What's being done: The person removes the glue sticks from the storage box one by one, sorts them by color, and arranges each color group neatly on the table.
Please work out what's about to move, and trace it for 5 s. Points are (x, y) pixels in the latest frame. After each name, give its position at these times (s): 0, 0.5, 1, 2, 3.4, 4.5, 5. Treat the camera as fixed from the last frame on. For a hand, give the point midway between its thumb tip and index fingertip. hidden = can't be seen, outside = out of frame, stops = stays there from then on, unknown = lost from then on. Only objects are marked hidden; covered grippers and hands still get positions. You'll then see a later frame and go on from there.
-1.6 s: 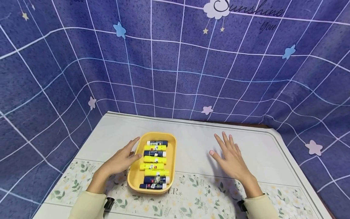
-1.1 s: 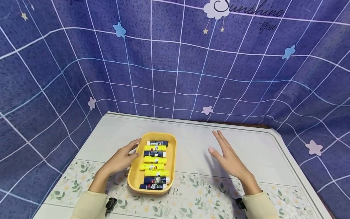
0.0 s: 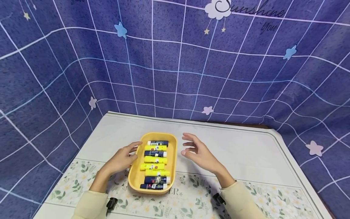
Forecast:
yellow glue stick: (153, 166) (153, 166) (153, 166) (153, 166) (148, 162) (189, 135) (192, 140)
right hand: (178, 143) (163, 145) (152, 150) (144, 163) (141, 163) (184, 133) (187, 138)

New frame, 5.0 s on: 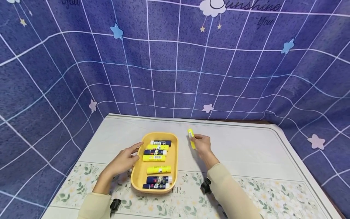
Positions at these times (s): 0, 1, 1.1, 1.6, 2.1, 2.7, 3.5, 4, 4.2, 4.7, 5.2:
yellow glue stick: (159, 170) (159, 170) (159, 170) (159, 170) (159, 170) (159, 170) (158, 171) (160, 156) (170, 144) (196, 132) (205, 139)
right hand: (188, 137) (187, 141) (188, 141) (187, 135) (163, 145) (149, 163) (149, 170) (153, 152) (163, 139) (192, 128) (202, 135)

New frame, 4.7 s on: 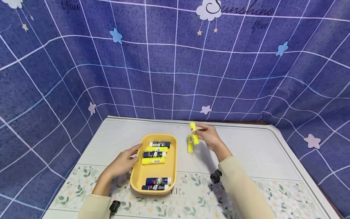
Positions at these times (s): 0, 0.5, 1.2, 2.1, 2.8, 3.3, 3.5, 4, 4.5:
yellow glue stick: (195, 133) (204, 140) (203, 143) stops
right hand: (191, 129) (201, 136) (199, 138) (203, 130) (162, 145) (152, 161) (150, 164) (147, 171) (149, 179)

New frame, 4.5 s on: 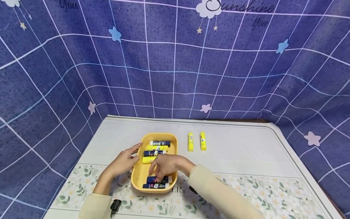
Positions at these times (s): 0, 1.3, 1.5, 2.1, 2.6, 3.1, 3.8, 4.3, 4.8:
navy blue glue stick: (159, 179) (169, 156) (178, 153) (195, 165) (192, 168) stops
right hand: (150, 178) (162, 150) (172, 147) (192, 158) (187, 162) (188, 163) (183, 149) (158, 162) (150, 173)

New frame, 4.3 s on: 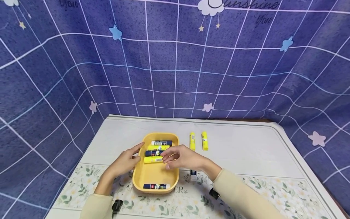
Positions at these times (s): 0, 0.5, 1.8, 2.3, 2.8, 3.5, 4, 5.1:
navy blue glue stick: (156, 186) (156, 186) (155, 186) (161, 170) (188, 159) (209, 167) (206, 168) (206, 161)
right hand: (159, 162) (152, 173) (148, 185) (154, 168) (185, 155) (207, 163) (203, 165) (202, 148)

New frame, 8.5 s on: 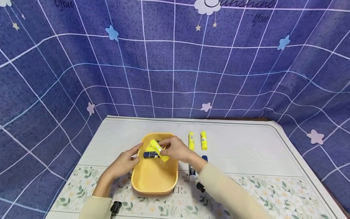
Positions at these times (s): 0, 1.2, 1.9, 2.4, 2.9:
yellow glue stick: (159, 151) (209, 129) (214, 140) stops
right hand: (155, 149) (205, 128) (211, 139) stops

